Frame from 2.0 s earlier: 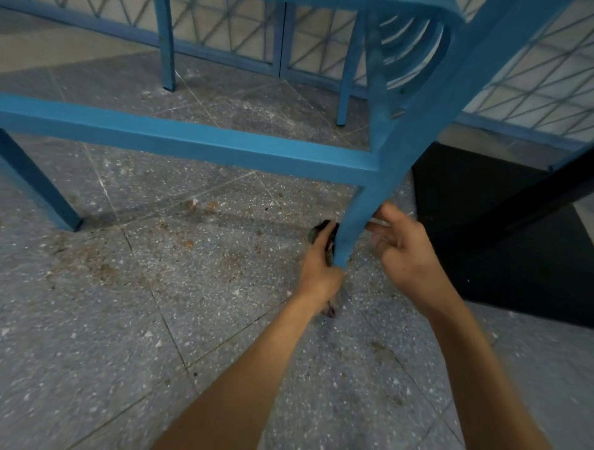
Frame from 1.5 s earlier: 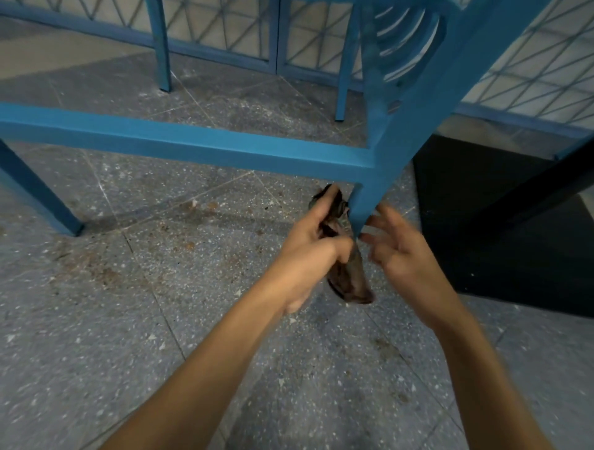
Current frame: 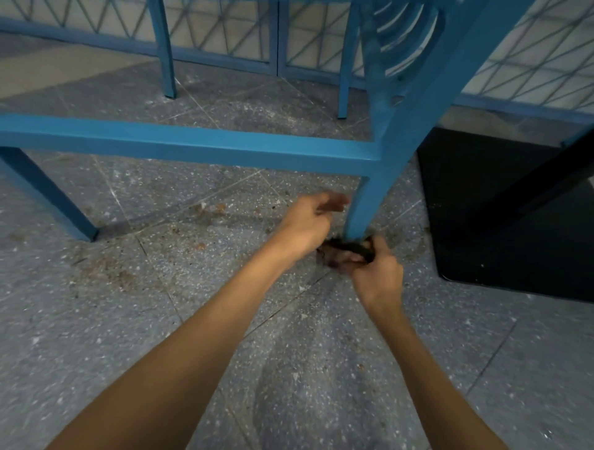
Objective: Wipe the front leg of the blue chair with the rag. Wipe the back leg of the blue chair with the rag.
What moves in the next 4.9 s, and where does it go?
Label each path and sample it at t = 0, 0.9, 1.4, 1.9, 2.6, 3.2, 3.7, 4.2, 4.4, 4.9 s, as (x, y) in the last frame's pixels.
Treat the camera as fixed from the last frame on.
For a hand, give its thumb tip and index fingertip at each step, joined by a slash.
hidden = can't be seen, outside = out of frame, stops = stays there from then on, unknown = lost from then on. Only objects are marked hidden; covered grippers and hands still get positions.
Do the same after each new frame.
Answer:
red-patterned brown rag: (347, 251) (363, 210) (348, 243) (351, 230) (309, 165) (250, 160) outside outside outside outside
left hand: (329, 216)/(348, 199) (321, 187)/(339, 190) (334, 199)/(341, 195) (274, 170)/(277, 122) (218, 168)/(224, 112) (34, 162)/(53, 137) outside outside outside outside
right hand: (342, 253)/(358, 229) (342, 214)/(372, 186) (338, 244)/(356, 230) (339, 226)/(368, 204) (320, 194)/(337, 139) (254, 181)/(271, 136) (2, 145)/(1, 80) outside outside outside

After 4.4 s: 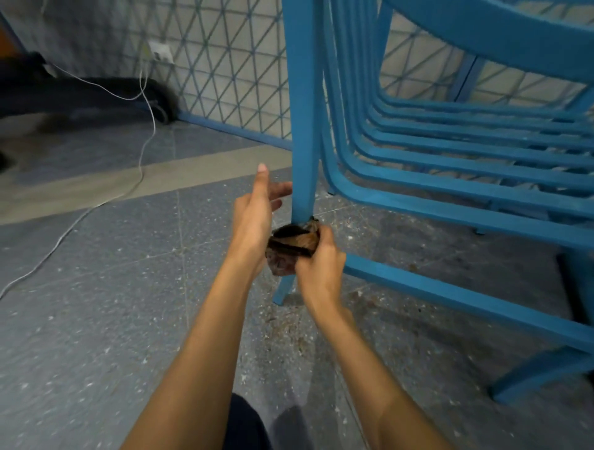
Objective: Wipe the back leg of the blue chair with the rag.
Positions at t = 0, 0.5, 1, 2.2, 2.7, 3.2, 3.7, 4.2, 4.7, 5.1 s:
red-patterned brown rag: (292, 245) (292, 246) (238, 253) (295, 260) (287, 296) (306, 269) (287, 296) (282, 299) (295, 252) (279, 271)
left hand: (260, 165)/(296, 184) (276, 214)/(293, 250) (220, 233)/(207, 235) (290, 273)/(288, 232) (284, 288)/(283, 268) (300, 259)/(291, 238) (286, 301)/(279, 276) (277, 300)/(281, 281) (303, 259)/(297, 234) (279, 266)/(290, 275)
right hand: (301, 250)/(309, 223) (298, 257)/(308, 229) (328, 231)/(332, 209) (311, 252)/(313, 243) (312, 251)/(313, 244) (310, 251)/(312, 243) stops

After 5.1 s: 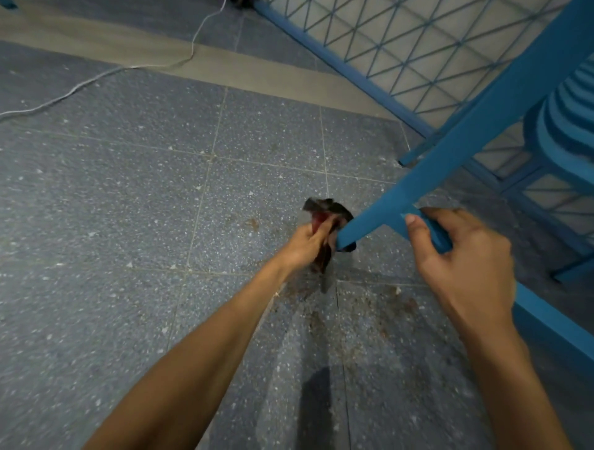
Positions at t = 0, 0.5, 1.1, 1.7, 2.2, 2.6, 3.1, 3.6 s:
red-patterned brown rag: (329, 227) (335, 227) (356, 228) (359, 209) (326, 233) (351, 253) (334, 221) (348, 210)
left hand: (333, 221)/(340, 238) (340, 213)/(344, 239) (357, 252)/(345, 203) (381, 232)/(356, 193) (337, 211)/(361, 229) (359, 205)/(369, 234) (359, 232)/(368, 235) (377, 233)/(370, 218)
right hand: (413, 214)/(414, 205) (413, 214)/(417, 206) (413, 213)/(417, 206) (408, 210)/(413, 204) (412, 207)/(414, 204) (420, 208)/(414, 205) (436, 208)/(417, 209) (418, 199)/(405, 191)

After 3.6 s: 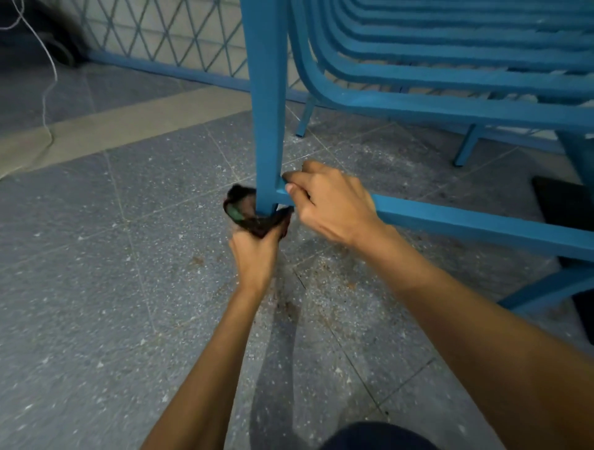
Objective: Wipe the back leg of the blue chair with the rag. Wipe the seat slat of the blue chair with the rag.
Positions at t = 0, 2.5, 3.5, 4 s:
red-patterned brown rag: (252, 212) outside (482, 189) (430, 199)
blue slatted chair: (427, 79) (492, 17) (305, 71) (253, 65)
left hand: (285, 216)/(275, 208) outside (53, 133)/outside outside
right hand: (288, 179)/(281, 175) outside (519, 138)/(504, 120) (451, 163)/(439, 134)

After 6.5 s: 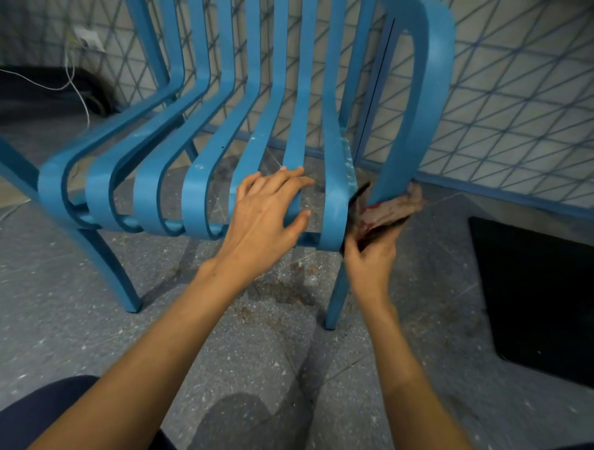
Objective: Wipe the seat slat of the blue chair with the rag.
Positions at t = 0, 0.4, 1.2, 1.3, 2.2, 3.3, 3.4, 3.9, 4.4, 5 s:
red-patterned brown rag: (382, 213) (409, 182) (377, 236) (385, 225) (366, 258) (350, 291) (340, 296) (329, 275) (350, 294) (358, 279)
left hand: (308, 209)/(310, 180) (308, 215)/(309, 171) (308, 215)/(311, 177) (308, 215)/(312, 178) (315, 317)/(313, 293) (317, 286)/(344, 334) (320, 289)/(352, 315) (328, 263)/(334, 259) (345, 273)/(335, 261) (357, 272)/(334, 247)
right hand: (343, 223)/(398, 199) (368, 188)/(407, 171) (356, 241)/(369, 228) (357, 234)/(373, 224) (344, 261)/(347, 260) (333, 298)/(337, 300) (323, 305)/(328, 303) (381, 268)/(362, 245) (351, 252)/(348, 242) (354, 248)/(348, 241)

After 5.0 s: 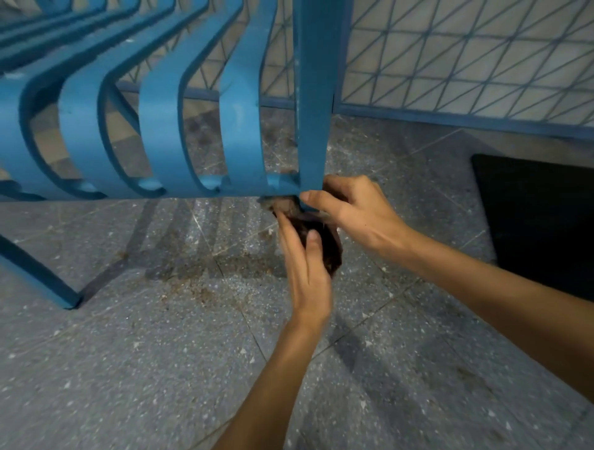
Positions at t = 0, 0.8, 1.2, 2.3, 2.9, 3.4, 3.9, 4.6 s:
red-patterned brown rag: (317, 236) (305, 226) (307, 293) (319, 315) (335, 191) (330, 225) (321, 279) (315, 267)
left hand: (315, 226)/(280, 195) (326, 220)/(282, 193) (324, 287)/(300, 266) (333, 303)/(317, 282) (283, 253)/(287, 245) (302, 239)/(307, 214) (291, 240)/(309, 204) (300, 240)/(315, 209)
right hand: (305, 192)/(300, 185) (304, 201)/(300, 189) (303, 198)/(301, 192) (325, 278)/(316, 289) (319, 215)/(326, 196) (300, 263)/(316, 218) (304, 301)/(308, 289) (307, 283)/(307, 244)

